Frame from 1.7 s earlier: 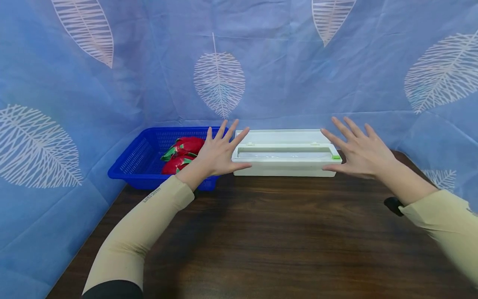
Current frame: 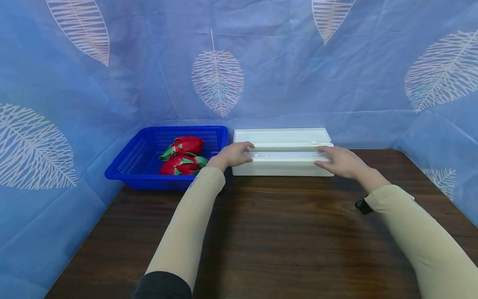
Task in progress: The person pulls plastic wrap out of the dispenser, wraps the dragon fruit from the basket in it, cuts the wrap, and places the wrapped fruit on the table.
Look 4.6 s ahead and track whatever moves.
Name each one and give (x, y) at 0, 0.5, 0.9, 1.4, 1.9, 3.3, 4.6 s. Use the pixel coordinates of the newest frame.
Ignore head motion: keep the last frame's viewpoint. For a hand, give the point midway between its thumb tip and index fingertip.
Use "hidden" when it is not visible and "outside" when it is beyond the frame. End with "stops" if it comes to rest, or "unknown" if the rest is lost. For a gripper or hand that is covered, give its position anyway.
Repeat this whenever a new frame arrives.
clear plastic wrap: (284, 154) (284, 154) (284, 153) (284, 151) (285, 147) (286, 130) (289, 118)
left hand: (259, 154) (258, 151) (258, 151) (256, 147) (255, 140) (254, 112) (253, 83)
right hand: (321, 155) (323, 151) (324, 153) (325, 147) (326, 139) (335, 109) (349, 76)

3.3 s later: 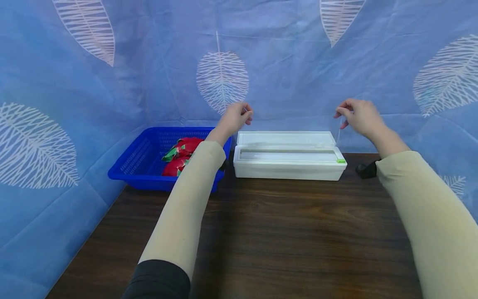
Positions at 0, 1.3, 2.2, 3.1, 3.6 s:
clear plastic wrap: (291, 133) (295, 120) (297, 114) (298, 104) (300, 99)
left hand: (259, 114) (259, 85) (262, 73) (259, 57) (259, 47)
right hand: (342, 112) (357, 79) (368, 62) (379, 43) (384, 32)

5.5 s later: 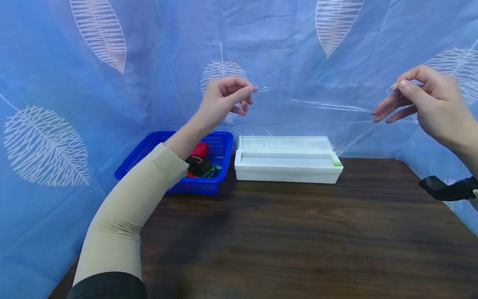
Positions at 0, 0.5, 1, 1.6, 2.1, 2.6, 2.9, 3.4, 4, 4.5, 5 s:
clear plastic wrap: (308, 118) (308, 148) (305, 184) (299, 213) (296, 223) (295, 230) (295, 232) (294, 232) (295, 231) (294, 226) (292, 226)
left hand: (260, 91) (259, 136) (260, 182) (259, 240) (258, 266) (256, 274) (253, 276) (249, 279) (261, 226) stops
right hand: (398, 90) (398, 139) (388, 181) (368, 233) (358, 257) (358, 276) (364, 288) (370, 291) (345, 240) (331, 224) (340, 232)

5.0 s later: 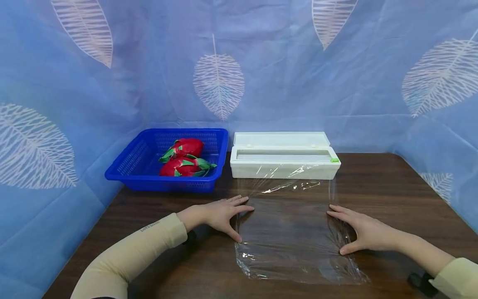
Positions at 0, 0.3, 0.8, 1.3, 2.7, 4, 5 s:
left hand: (254, 225) (254, 224) (250, 222) (233, 189) (192, 161) (195, 167) (196, 166)

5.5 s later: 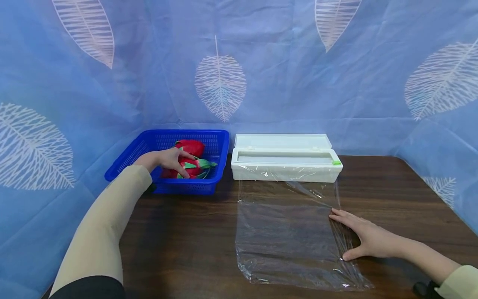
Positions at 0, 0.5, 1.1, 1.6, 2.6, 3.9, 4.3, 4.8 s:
red dragon fruit with green tips: (182, 168) (183, 153) (220, 144) (256, 161) (285, 196) (285, 207) stops
left hand: (198, 168) (195, 146) (229, 140) (266, 158) (299, 193) (306, 205) (303, 197) (281, 187)
right hand: (340, 234) (340, 233) (341, 235) (341, 235) (342, 235) (347, 237) (359, 232) (366, 231)

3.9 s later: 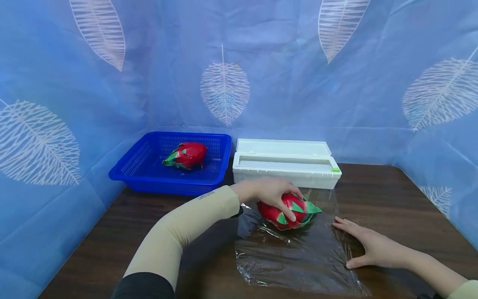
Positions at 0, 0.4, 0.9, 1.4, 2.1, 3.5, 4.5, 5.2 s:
clear plastic wrap: (290, 235) (290, 235) (290, 235) (290, 235) (292, 236) (293, 233) (299, 219) (294, 202)
left hand: (305, 209) (302, 200) (281, 190) (259, 239) (252, 282) (253, 269) (255, 235) (260, 196)
right hand: (344, 241) (355, 236) (362, 236) (360, 255) (362, 292) (365, 283) (369, 229) (342, 192)

